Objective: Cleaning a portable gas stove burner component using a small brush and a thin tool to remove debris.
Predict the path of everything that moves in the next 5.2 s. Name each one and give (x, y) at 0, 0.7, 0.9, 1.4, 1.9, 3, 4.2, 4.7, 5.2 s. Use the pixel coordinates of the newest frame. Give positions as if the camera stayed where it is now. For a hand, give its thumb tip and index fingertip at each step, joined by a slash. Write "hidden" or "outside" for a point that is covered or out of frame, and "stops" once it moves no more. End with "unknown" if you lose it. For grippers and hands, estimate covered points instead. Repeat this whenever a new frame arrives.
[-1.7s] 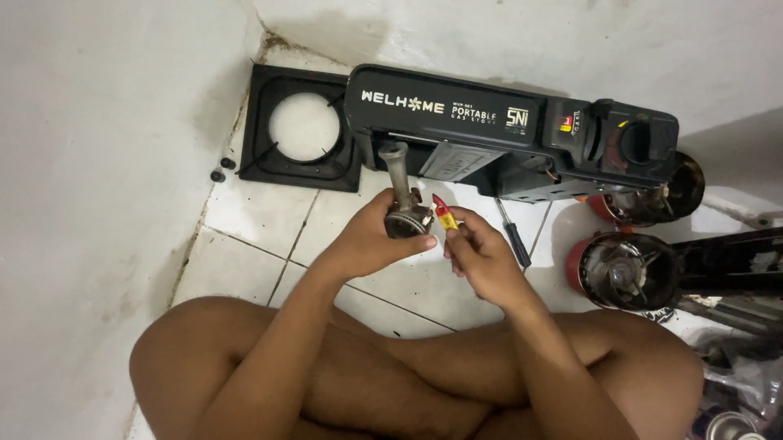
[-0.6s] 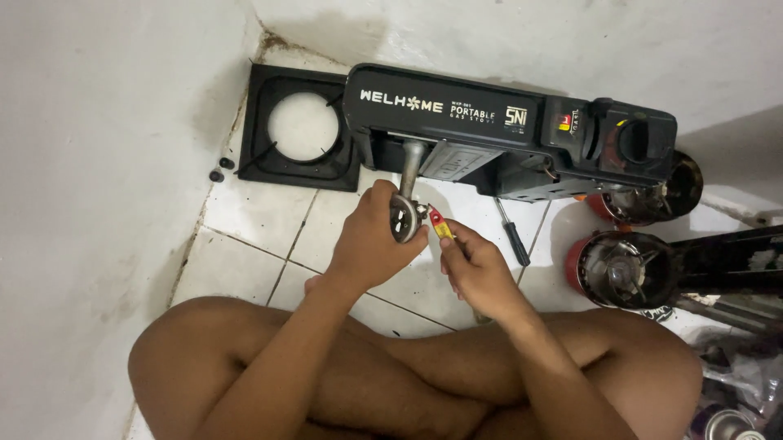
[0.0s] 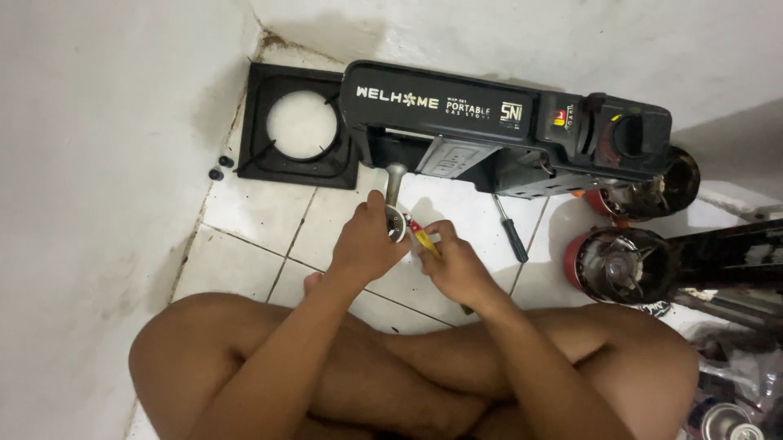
metal burner head with tube: (394, 213) (398, 228) (399, 231) (401, 231) (398, 227) (401, 223) (405, 223) (403, 222) (399, 217)
yellow brush with red tip: (429, 246) (424, 248) (424, 247) (424, 248) (438, 235) (423, 233) (424, 228) (423, 229) (428, 238)
left hand: (402, 234)/(382, 215) (401, 250)/(385, 224) (402, 249)/(388, 226) (400, 245)/(390, 228) (399, 247)/(385, 218) (401, 244)/(387, 220) (406, 245)/(390, 221) (409, 244)/(391, 222) (405, 238)/(386, 217)
right hand: (424, 251)/(426, 236) (422, 254)/(420, 242) (421, 254)/(422, 243) (422, 254)/(425, 239) (436, 242)/(440, 233) (426, 235)/(421, 236) (428, 231)/(423, 232) (427, 234)/(425, 234) (434, 240)/(439, 244)

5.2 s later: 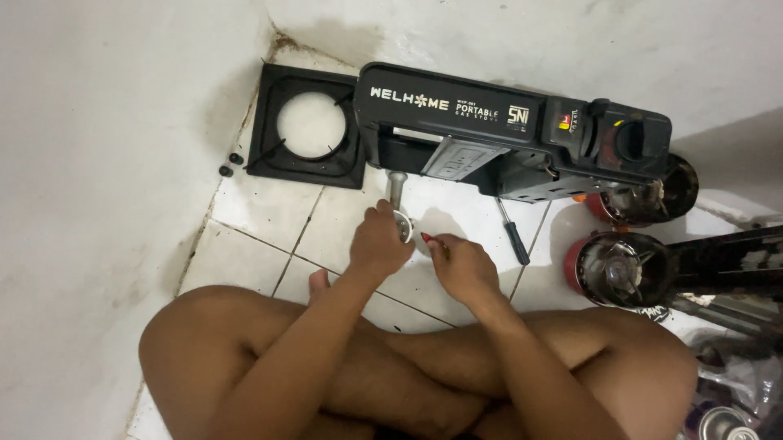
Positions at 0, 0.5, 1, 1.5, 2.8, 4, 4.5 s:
metal burner head with tube: (401, 219) (404, 215) (415, 211) (415, 223) (415, 215) stops
yellow brush with red tip: (429, 240) (453, 264) (464, 257) (464, 256) (444, 221) (441, 222) (454, 232)
left hand: (407, 239)/(388, 218) (406, 236)/(391, 214) (420, 231)/(400, 201) (426, 249)/(402, 208) (424, 239)/(401, 198) (419, 240)/(404, 188) (414, 239)/(400, 189)
right hand: (435, 241)/(440, 245) (447, 227)/(428, 233) (466, 214)/(443, 228) (465, 221)/(444, 232) (447, 228)/(443, 222) (445, 228)/(442, 220) (440, 234)/(443, 221)

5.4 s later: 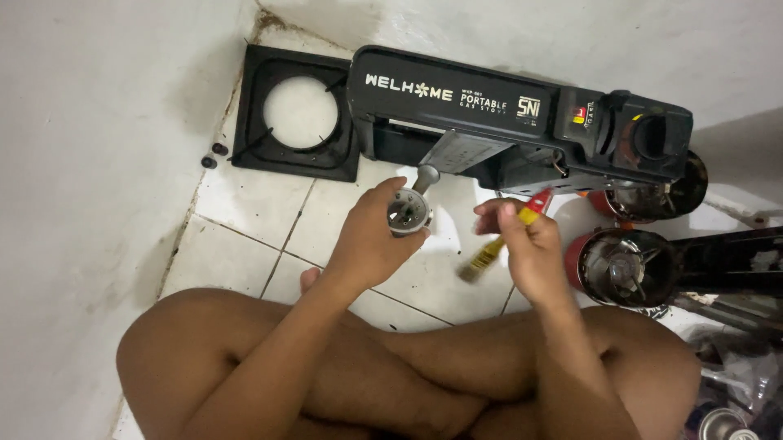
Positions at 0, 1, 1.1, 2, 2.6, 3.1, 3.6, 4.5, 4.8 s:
metal burner head with tube: (411, 208) (415, 212) (415, 211) (422, 220) (419, 217) (412, 212) (413, 212) (418, 222) (418, 222)
yellow brush with red tip: (507, 235) (518, 216) (512, 216) (487, 230) (517, 218) (428, 254) stops
black-handled screwdriver: (512, 230) (512, 230) (512, 230) (512, 230) (512, 230) (512, 230) (476, 230) (463, 245) (459, 244)
left hand: (421, 232)/(400, 180) (428, 233)/(406, 196) (432, 235)/(404, 193) (416, 249)/(419, 200) (414, 249)/(417, 197) (403, 241)/(406, 191) (401, 237)/(408, 189) (398, 244)/(424, 201) (401, 244)/(425, 202)
right hand: (507, 203)/(479, 211) (539, 194)/(517, 209) (531, 195)/(511, 208) (487, 217)/(477, 224) (495, 203)/(489, 215) (484, 228)/(498, 207) (474, 242)/(479, 227) (461, 252)/(445, 240) (459, 250)/(442, 239)

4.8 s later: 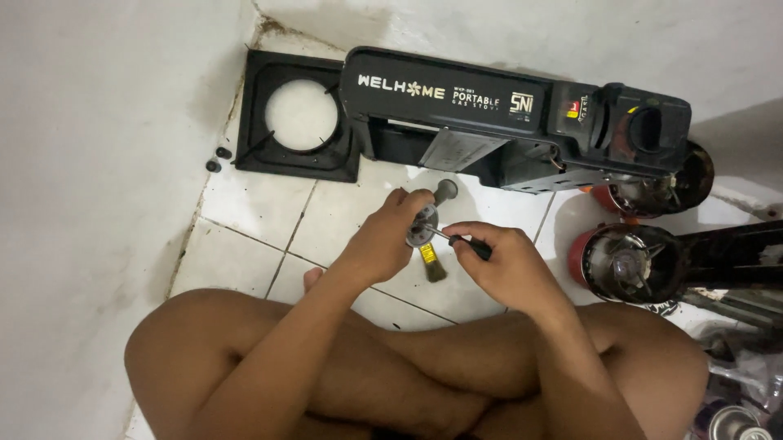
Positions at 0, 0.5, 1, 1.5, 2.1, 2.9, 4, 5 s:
metal burner head with tube: (423, 220) (424, 222) (426, 227) (422, 228) (422, 225) (423, 217) (419, 203) (420, 203)
left hand: (407, 242)/(431, 200) (400, 243)/(432, 204) (400, 244)/(428, 210) (397, 242)/(423, 206) (396, 245)/(422, 212) (392, 245)/(421, 208) (390, 238)/(422, 210) (390, 238)/(422, 210)
right hand: (464, 247)/(447, 237) (456, 241)/(446, 242) (448, 256)/(439, 237) (440, 258)/(445, 232) (447, 243)/(452, 228) (447, 258)/(449, 228) (438, 259)/(450, 229) (438, 258)/(446, 226)

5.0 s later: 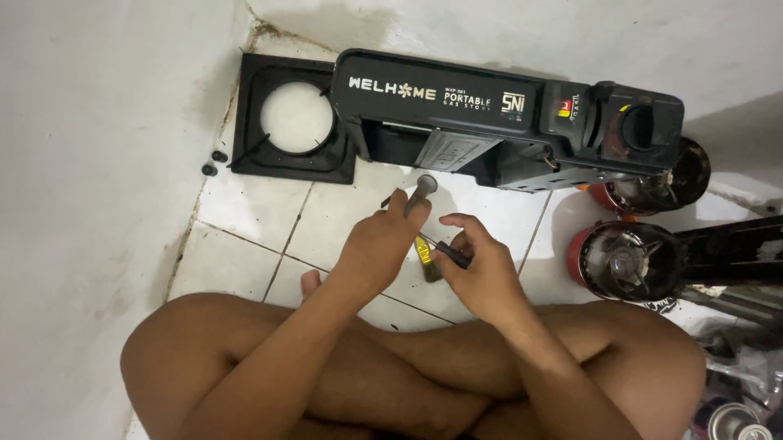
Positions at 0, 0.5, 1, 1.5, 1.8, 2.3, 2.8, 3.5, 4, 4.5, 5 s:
metal burner head with tube: (416, 203) (424, 234) (391, 203) (387, 204) (406, 221) (411, 223) (409, 219) (409, 217) (408, 218) (409, 217) (409, 206)
yellow brush with red tip: (422, 251) (422, 251) (420, 242) (462, 214) (479, 219) (486, 213) (482, 210) (476, 205) (476, 203) (481, 199) (512, 217)
black-handled screwdriver: (445, 249) (445, 254) (433, 244) (464, 226) (476, 230) (483, 222) (479, 222) (474, 223) (474, 219) (474, 223) (478, 236)
left hand: (387, 239)/(418, 210) (413, 268)/(426, 218) (421, 204)/(382, 186) (404, 232)/(385, 182) (409, 253)/(417, 196) (409, 256)/(417, 197) (409, 254)/(419, 194) (410, 248)/(415, 189) (409, 251)/(413, 189) (415, 249)/(415, 189) (415, 177)/(398, 187)
right hand: (434, 258)/(442, 226) (436, 257)/(428, 255) (418, 258)/(434, 239) (442, 239)/(442, 231) (437, 224)/(446, 213) (446, 218)/(459, 210) (446, 212)/(456, 204) (450, 218)/(450, 203) (444, 214)/(447, 203) (448, 209)/(454, 203) (468, 209)/(484, 213)

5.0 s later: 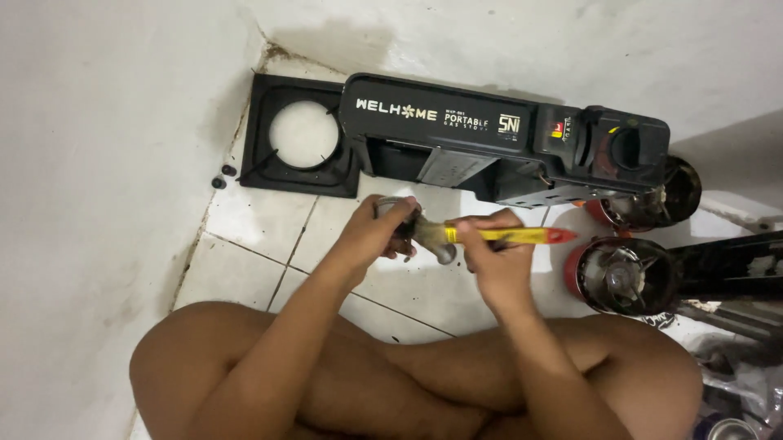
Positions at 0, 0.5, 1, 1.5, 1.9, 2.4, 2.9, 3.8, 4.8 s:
metal burner head with tube: (409, 224) (411, 231) (415, 235) (409, 233) (379, 212) (368, 195) (391, 226) (410, 249) (420, 262)
yellow brush with red tip: (495, 235) (496, 223) (506, 215) (455, 225) (466, 211) (481, 182) (457, 241) (491, 259) (495, 246)
black-handled screwdriver: (474, 252) (477, 266) (510, 220) (484, 214) (470, 210) (480, 228) (454, 273) hidden hidden
left hand: (414, 197)/(398, 206) (420, 209)/(406, 222) (424, 211)/(408, 224) (404, 196)/(398, 214) (356, 180)/(372, 197) (341, 176)/(364, 180) (367, 206)/(386, 224) (389, 240)/(408, 241) (424, 261)/(418, 254)
right hand: (464, 226)/(479, 231) (471, 220)/(477, 213) (487, 206)/(485, 212) (441, 241)/(455, 241) (457, 211)/(467, 216) (468, 166)/(468, 176) (451, 232)/(434, 222) (480, 257)/(471, 243) (492, 236)/(481, 235)

